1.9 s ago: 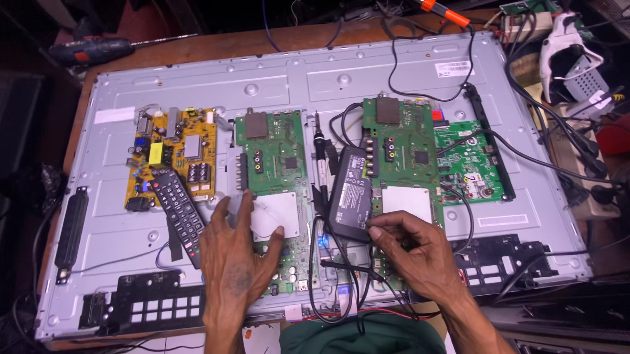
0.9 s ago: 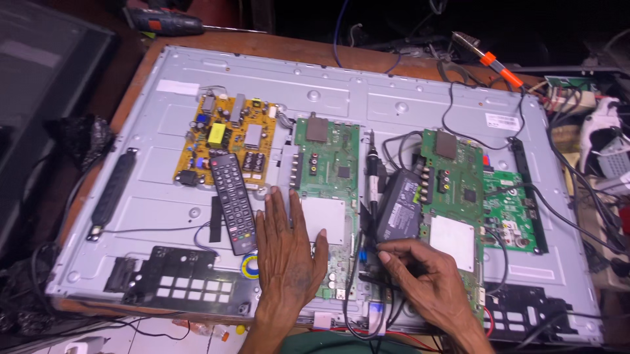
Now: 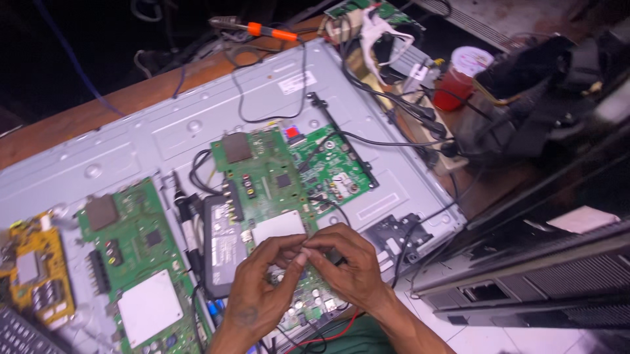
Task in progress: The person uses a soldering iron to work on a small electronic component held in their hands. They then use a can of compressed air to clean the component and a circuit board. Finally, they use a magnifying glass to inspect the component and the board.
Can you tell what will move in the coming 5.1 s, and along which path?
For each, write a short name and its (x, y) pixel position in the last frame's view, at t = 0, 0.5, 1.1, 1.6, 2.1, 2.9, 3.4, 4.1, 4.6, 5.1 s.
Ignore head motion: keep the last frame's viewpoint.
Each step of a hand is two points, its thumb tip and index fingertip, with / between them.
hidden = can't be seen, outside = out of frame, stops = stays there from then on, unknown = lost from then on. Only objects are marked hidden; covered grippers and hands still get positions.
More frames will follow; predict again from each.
tiny electronic component: (303, 248) (345, 244) (357, 292) hidden hidden hidden hidden (277, 266) (275, 265) (268, 269)
left hand: (304, 257)/(305, 240) (348, 249)/(350, 243) (355, 298)/(356, 283) (408, 344)/(406, 319) (383, 337)/(381, 315) (319, 282)/(321, 262) (287, 274)/(282, 253) (273, 275)/(267, 250) (265, 276)/(263, 247) (263, 274)/(256, 244)
right hand: (309, 252)/(307, 244) (359, 251)/(352, 240) (371, 304)/(366, 293) outside/(431, 349) outside (338, 294)/(323, 280) (288, 275)/(280, 259) (281, 275)/(273, 263) (277, 277)/(271, 258) (273, 276)/(265, 261)

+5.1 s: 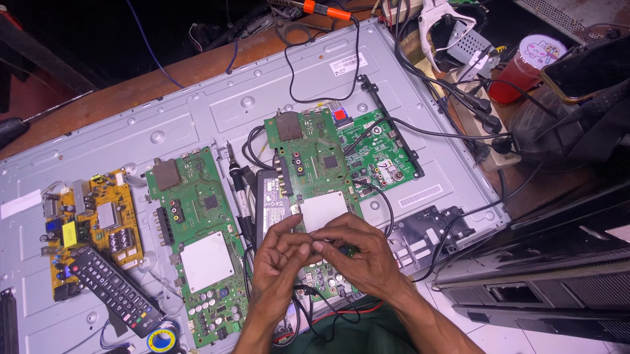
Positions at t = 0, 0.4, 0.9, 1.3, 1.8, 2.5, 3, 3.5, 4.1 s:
black and white soldering iron: (241, 193) (241, 193) (241, 193) (241, 193) (241, 193) (241, 198) (243, 193) (276, 221) (285, 223)
tiny electronic component: (312, 242) (309, 245) (303, 249) (295, 245) (295, 247) (235, 257) (216, 254) (264, 250) (278, 251)
left hand: (306, 246)/(301, 218) (304, 249)/(292, 215) (302, 252)/(287, 215) (294, 251)/(275, 217) (294, 252)/(273, 215) (227, 259)/(213, 243) (214, 260)/(201, 246) (262, 258)/(250, 242) (278, 255)/(273, 244)
right hand: (317, 248)/(312, 234) (313, 253)/(313, 228) (308, 259)/(301, 246) (302, 254)/(295, 242) (301, 254)/(295, 244) (242, 214)/(244, 207) (253, 196)/(235, 198) (285, 249)/(270, 244) (290, 257)/(283, 248)

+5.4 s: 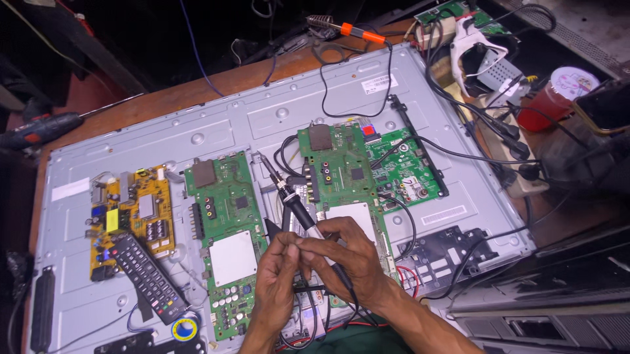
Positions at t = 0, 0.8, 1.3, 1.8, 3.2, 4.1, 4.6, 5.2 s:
black and white soldering iron: (308, 224) (346, 258) (343, 258) (344, 259) (347, 263) (344, 234) (306, 252) (279, 268)
tiny electronic component: (297, 243) (253, 213) (261, 212) (261, 213) (257, 223) (263, 228) (265, 254) (246, 278)
left hand: (295, 248)/(305, 248) (251, 217)/(255, 218) (260, 217)/(262, 215) (260, 217)/(262, 217) (254, 225)/(258, 225) (259, 231)/(264, 231) (261, 256)/(267, 257) (242, 281)/(244, 282)
right hand: (310, 250)/(302, 240) (354, 265)/(354, 254) (347, 266)/(347, 252) (348, 267)/(347, 254) (352, 272)/(351, 257) (347, 253)/(347, 234) (310, 274)/(303, 256) (281, 289)/(269, 271)

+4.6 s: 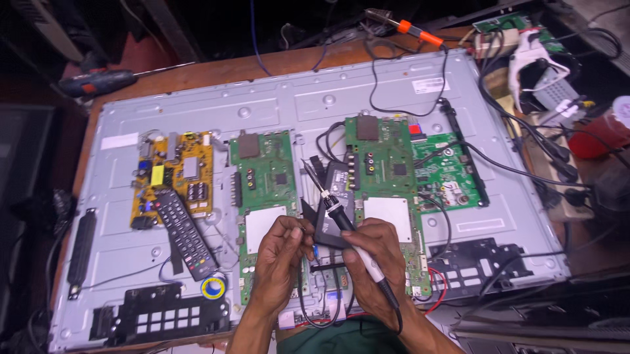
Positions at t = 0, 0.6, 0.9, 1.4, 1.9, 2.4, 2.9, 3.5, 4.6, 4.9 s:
black and white soldering iron: (349, 231) (321, 241) (301, 244) (238, 261) (251, 254) (282, 246) (353, 229) (397, 264) stops
tiny electronic component: (302, 229) (282, 248) (263, 251) (221, 278) (235, 280) (265, 271) (328, 247) (306, 201) stops
left hand: (299, 229)/(303, 232) (279, 250)/(279, 252) (259, 254)/(254, 253) (225, 284)/(214, 281) (234, 282)/(232, 279) (262, 271)/(267, 275) (321, 244)/(325, 249) (303, 206)/(304, 206) (310, 209)/(312, 212) (310, 209)/(311, 213)
right hand: (351, 253)/(345, 235) (322, 262)/(311, 243) (305, 265)/(290, 248) (231, 287)/(222, 278) (241, 284)/(238, 275) (269, 277)/(270, 267) (341, 260)/(335, 243) (400, 273)/(390, 253) stops

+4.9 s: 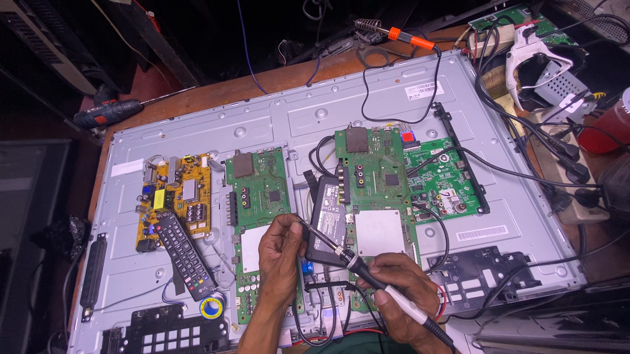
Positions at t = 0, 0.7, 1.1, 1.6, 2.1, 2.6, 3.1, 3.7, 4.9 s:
black and white soldering iron: (378, 282) (379, 284) (378, 284) (380, 282) (379, 282) (381, 276) (378, 269) (365, 265) (379, 222)
tiny electronic component: (297, 218) (298, 219) (298, 219) (299, 218) (299, 218) (298, 223) (297, 233) (299, 237) (355, 218)
left hand: (298, 225)/(301, 229) (298, 225)/(301, 229) (299, 225)/(301, 229) (299, 225)/(303, 229) (299, 225)/(303, 229) (295, 227)/(299, 228) (297, 236)/(292, 243) (298, 240)/(306, 238) (321, 236)/(328, 220)
right hand: (381, 292)/(374, 273) (380, 292)/(374, 273) (380, 292)/(374, 273) (382, 289)/(376, 269) (381, 291)/(374, 271) (384, 288)/(379, 266) (378, 288)/(375, 265) (365, 281)/(358, 258) (373, 243)/(373, 220)

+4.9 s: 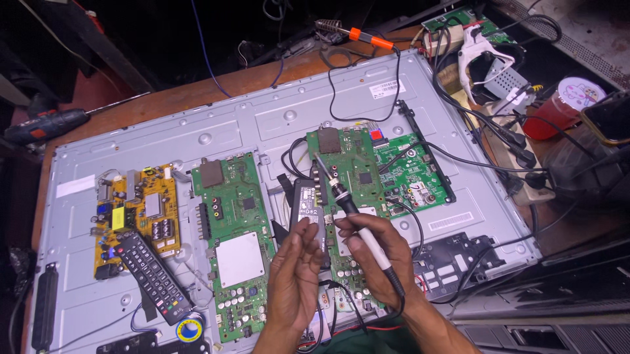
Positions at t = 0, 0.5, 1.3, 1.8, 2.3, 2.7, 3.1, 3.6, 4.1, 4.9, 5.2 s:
black and white soldering iron: (357, 221) (351, 220) (351, 221) (349, 235) (351, 230) (356, 228) (355, 223) (353, 226) (354, 223) stops
tiny electronic component: (333, 220) (328, 224) (330, 230) (327, 236) (325, 244) (326, 247) (328, 250) (325, 251) (325, 252) (324, 247) (323, 246)
left hand: (299, 241)/(305, 223) (309, 247)/(319, 223) (311, 251)/(323, 226) (322, 247)/(326, 239) (321, 246)/(329, 242) (320, 253)/(327, 246) (324, 258)/(324, 248) (319, 256)/(316, 250) (318, 261)/(315, 252) (319, 254)/(314, 250) (314, 251)/(311, 248)
right hand: (353, 243)/(351, 220) (328, 237)/(334, 229) (330, 238)/(336, 230) (335, 250)/(337, 246) (330, 252)/(340, 238) (334, 256)/(348, 240) (336, 256)/(350, 233) (333, 260)/(345, 237) (329, 262)/(346, 234) (335, 252)/(345, 229) (336, 254)/(348, 231)

